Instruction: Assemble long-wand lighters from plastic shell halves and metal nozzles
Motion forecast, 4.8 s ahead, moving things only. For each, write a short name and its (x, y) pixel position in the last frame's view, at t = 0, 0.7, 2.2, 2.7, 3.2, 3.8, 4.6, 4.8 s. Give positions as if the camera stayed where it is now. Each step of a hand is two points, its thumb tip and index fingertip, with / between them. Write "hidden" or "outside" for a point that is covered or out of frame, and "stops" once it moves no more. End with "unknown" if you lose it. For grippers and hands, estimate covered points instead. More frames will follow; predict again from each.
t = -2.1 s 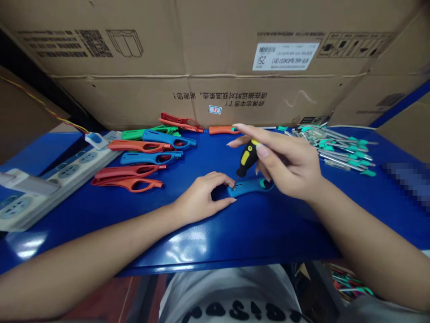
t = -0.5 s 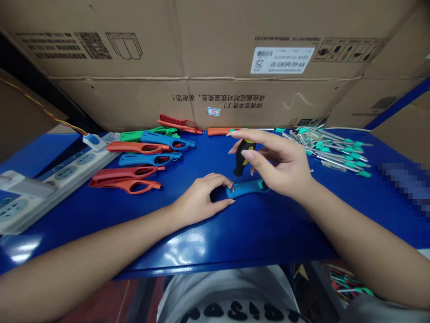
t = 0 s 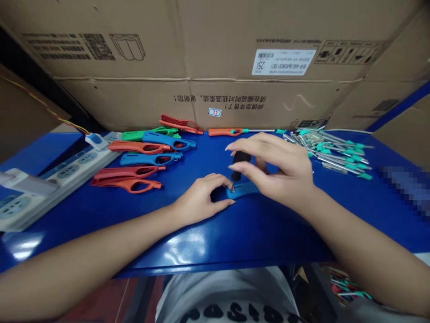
black and yellow screwdriver: (239, 166) (243, 164) (293, 142) (287, 144) stops
blue long-wand lighter: (251, 188) (251, 188) (233, 137) (229, 138) stops
red shell half: (177, 121) (177, 121) (177, 121) (177, 121) (195, 122) (218, 122) (249, 165) (248, 165)
orange shell half: (183, 127) (183, 127) (183, 127) hidden hidden (223, 127) (248, 170) (247, 169)
left hand: (233, 202)/(233, 192) (230, 198)/(233, 190) (215, 141)/(218, 138) (211, 137)/(210, 131) unknown
right hand: (236, 166)/(226, 153) (236, 162)/(220, 146) (289, 147)/(284, 141) (283, 151)/(280, 145) (275, 148)/(271, 144) (272, 149)/(265, 141) (261, 175)/(261, 173) (261, 175)/(261, 172)

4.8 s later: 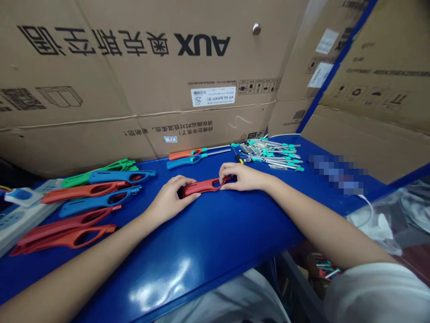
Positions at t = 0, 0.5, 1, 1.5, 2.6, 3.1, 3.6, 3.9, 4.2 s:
red shell half: (204, 185) (204, 185) (209, 172) (209, 202) (199, 180) (199, 185) (203, 191) stops
orange shell half: (206, 188) (205, 189) (205, 187) (204, 186) (200, 175) stops
right hand: (221, 189)/(221, 187) (221, 189)/(221, 187) (225, 163)/(229, 166) (222, 195)/(236, 191) (275, 163)/(272, 163) (271, 151)/(272, 150) (269, 148)/(267, 146) (260, 152)/(258, 154) (253, 151)/(248, 149)

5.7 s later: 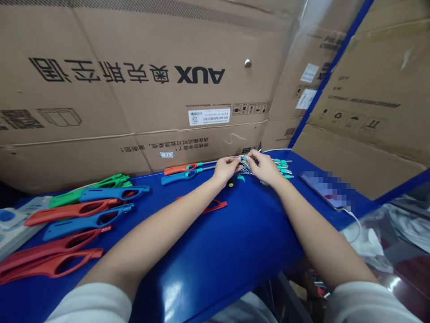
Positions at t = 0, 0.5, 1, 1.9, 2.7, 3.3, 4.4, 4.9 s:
red shell half: (212, 207) (212, 207) (212, 207) (212, 207) (212, 207) (212, 207) (198, 212) (198, 212)
metal nozzle with teal tip and wires: (250, 164) (251, 163) (250, 165) (241, 171) (221, 197) (230, 203) (233, 201) (233, 201)
right hand: (246, 158)/(247, 162) (248, 159)/(248, 163) (247, 161)/(247, 166) (236, 175)/(237, 170) (214, 201)/(213, 201) (223, 209)/(224, 212) (228, 207)/(229, 207) (227, 209)/(230, 206)

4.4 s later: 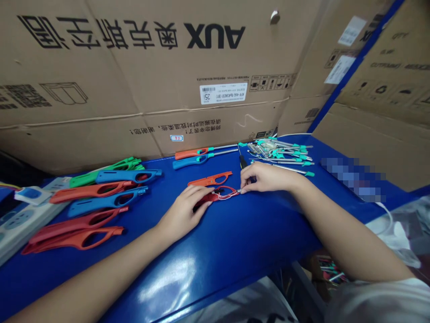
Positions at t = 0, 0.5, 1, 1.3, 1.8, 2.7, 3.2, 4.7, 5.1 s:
left hand: (210, 202)/(217, 191) (210, 202)/(216, 190) (211, 204)/(217, 190) (212, 205)/(218, 191) (213, 205)/(218, 192) (215, 207)/(221, 198) (214, 208)/(219, 198) (213, 208)/(219, 202) (212, 206)/(221, 196)
right hand: (242, 193)/(243, 193) (240, 195)/(244, 192) (234, 196)/(241, 191) (227, 193)/(226, 192) (224, 192)/(225, 195) (231, 195)/(228, 196) (236, 199)/(237, 198) (232, 201)/(234, 201) (267, 151)/(265, 148)

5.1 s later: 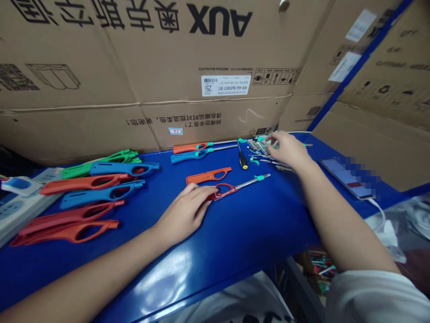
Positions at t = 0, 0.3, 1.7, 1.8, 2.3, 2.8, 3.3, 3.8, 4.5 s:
small teal trigger: (255, 161) (255, 161) (255, 161) (255, 161) (244, 163) (238, 163) (257, 152) (237, 164) (225, 188)
right hand: (267, 148)/(265, 144) (282, 148)/(278, 144) (276, 139)/(273, 140) (272, 138)/(269, 141) (248, 163)/(254, 166) (237, 155)/(242, 160) (258, 145)/(262, 150) (241, 165)/(241, 164) (233, 186)/(232, 190)

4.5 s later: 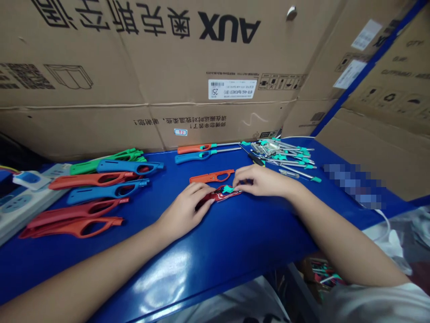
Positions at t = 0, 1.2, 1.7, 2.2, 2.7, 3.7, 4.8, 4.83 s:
red shell half: (216, 196) (211, 202) (210, 203) (211, 203) (208, 199) (209, 201) (211, 194) (211, 193)
small teal trigger: (228, 189) (220, 196) (220, 196) (220, 197) (217, 198) (215, 196) (219, 192) (219, 191)
left hand: (214, 199)/(219, 193) (211, 206)/(217, 198) (211, 207)/(216, 199) (211, 208)/(218, 188) (216, 199)/(215, 199) (210, 206)/(213, 194) (209, 200)/(212, 196) (209, 200)/(213, 195)
right hand: (236, 188)/(235, 192) (230, 195)/(230, 200) (230, 196)/(228, 201) (232, 196)/(228, 201) (226, 198)/(224, 201) (225, 203)/(222, 203) (230, 196)/(229, 196) (230, 197)/(230, 196)

